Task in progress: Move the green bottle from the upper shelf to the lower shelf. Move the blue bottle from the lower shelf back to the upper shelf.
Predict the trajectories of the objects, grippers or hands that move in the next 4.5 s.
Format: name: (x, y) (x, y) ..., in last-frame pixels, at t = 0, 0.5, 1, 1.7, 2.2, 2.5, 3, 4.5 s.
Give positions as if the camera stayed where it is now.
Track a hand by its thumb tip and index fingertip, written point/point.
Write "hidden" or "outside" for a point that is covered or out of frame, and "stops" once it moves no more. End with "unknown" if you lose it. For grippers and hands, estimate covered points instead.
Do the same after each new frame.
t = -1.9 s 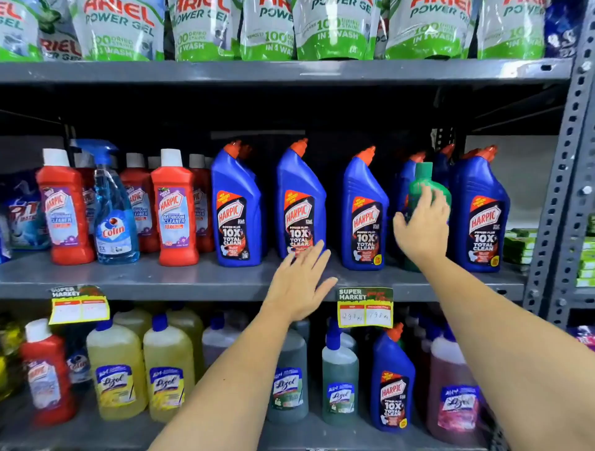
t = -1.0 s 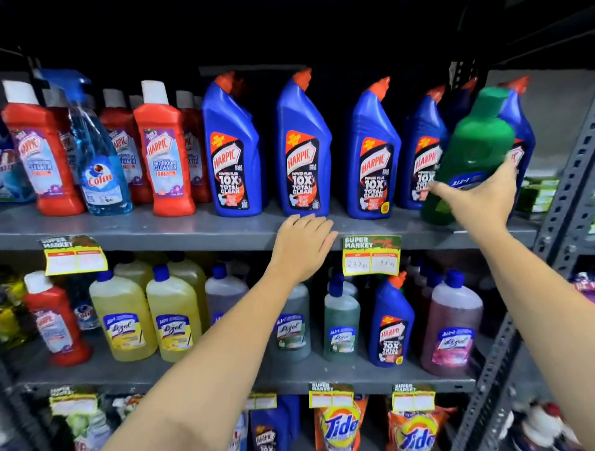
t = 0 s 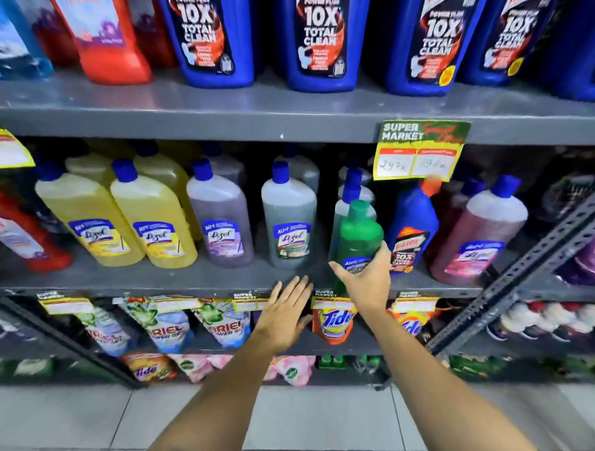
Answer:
blue Harpic bottle with orange cap: (410, 229) (410, 229) (413, 227) (589, 252) outside outside outside outside
left hand: (312, 312)/(309, 282) (308, 313)/(310, 281) (310, 312)/(310, 281) (336, 249)/(364, 224) (391, 113)/(390, 93) (392, 111)/(393, 89) (392, 111)/(391, 91) (390, 113)/(388, 94)
right hand: (330, 263)/(369, 241) (379, 257)/(408, 247) (377, 256)/(430, 241) (437, 260)/(501, 247) (556, 11)/outside (499, 31)/outside (482, 66)/outside (476, 67)/(592, 5)

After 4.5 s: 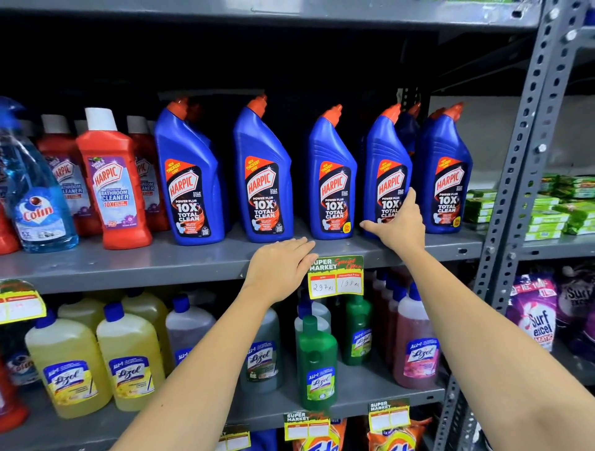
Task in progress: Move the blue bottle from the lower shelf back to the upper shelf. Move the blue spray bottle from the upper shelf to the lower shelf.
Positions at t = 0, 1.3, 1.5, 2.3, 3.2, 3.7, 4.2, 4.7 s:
green Lizol bottle: (317, 364) (315, 359) (315, 357) (365, 343) (365, 342) (361, 344) (361, 344) hidden
blue Harpic bottle with orange cap: (386, 175) (393, 185) (393, 185) (393, 185) (393, 185) (393, 185) (393, 185) hidden
left hand: (311, 254)/(310, 242) (289, 433)/(277, 416) (287, 441)/(276, 415) (289, 440)/(280, 407) (287, 441)/(279, 408) (282, 437)/(278, 404) (125, 307)/(113, 268) outside
right hand: (361, 223)/(410, 191) (303, 369)/(339, 337) (289, 377)/(334, 343) (343, 363)/(380, 338) (344, 362)/(376, 334) (340, 382)/(370, 362) (197, 309)/(204, 273) outside/(4, 204)

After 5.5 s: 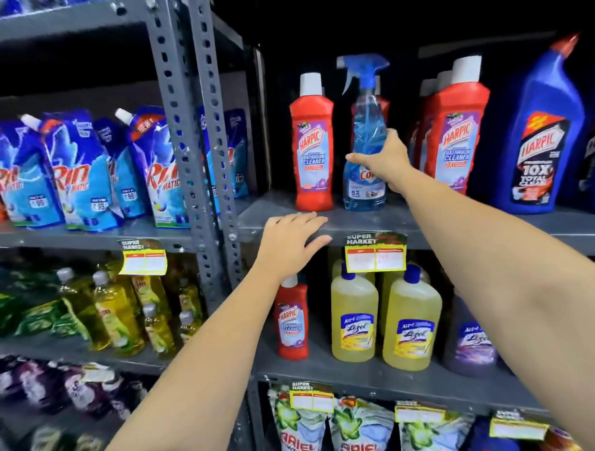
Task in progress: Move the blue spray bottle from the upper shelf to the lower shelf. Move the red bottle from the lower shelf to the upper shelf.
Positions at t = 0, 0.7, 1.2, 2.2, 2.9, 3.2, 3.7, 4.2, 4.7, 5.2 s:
blue Colin spray bottle: (366, 139) (387, 149) (366, 327) stops
red Harpic bottle with white cap: (292, 318) (292, 318) (292, 318) (292, 318) (296, 312) (351, 216) (374, 144) stops
left hand: (328, 235)/(323, 219) (311, 278)/(299, 248) (317, 389)/(309, 361) (315, 397)/(308, 363) (312, 404)/(306, 370) (322, 345)/(325, 321) (330, 233)/(323, 222) stops
right hand: (346, 155)/(378, 138) (362, 180)/(386, 151) (350, 351)/(369, 323) (297, 322)/(308, 298) (295, 321)/(302, 305) (344, 241)/(353, 223) (370, 140)/(382, 135) (364, 200)/(399, 162) (367, 199)/(381, 178) (370, 199)/(379, 177)

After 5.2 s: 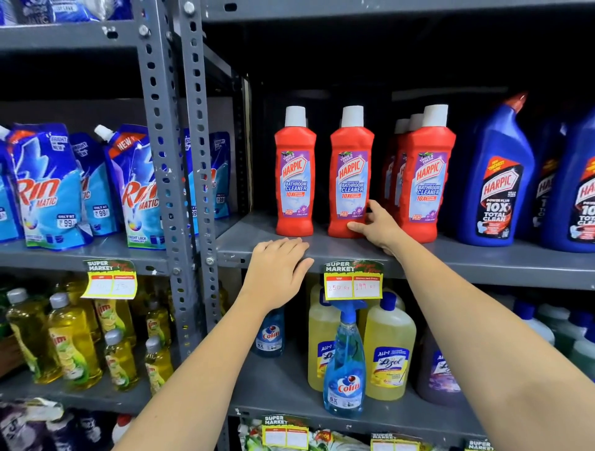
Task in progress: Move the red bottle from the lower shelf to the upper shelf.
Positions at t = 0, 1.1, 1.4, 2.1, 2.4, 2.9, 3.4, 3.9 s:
blue Colin spray bottle: (346, 360) (346, 360) (345, 354) (282, 343) (270, 333) (265, 331) stops
red Harpic bottle with white cap: (351, 175) (351, 188) stops
left hand: (307, 257)/(304, 247) (279, 379)/(279, 350) (271, 427)/(265, 393) (272, 433)/(262, 398) (269, 433)/(263, 394) (269, 437)/(260, 400) (269, 435)/(262, 397) (276, 439)/(264, 397)
right hand: (348, 227)/(357, 206) (355, 353)/(369, 324) (339, 383)/(354, 360) (276, 374)/(296, 355) (267, 363)/(283, 346) (261, 362)/(276, 342) stops

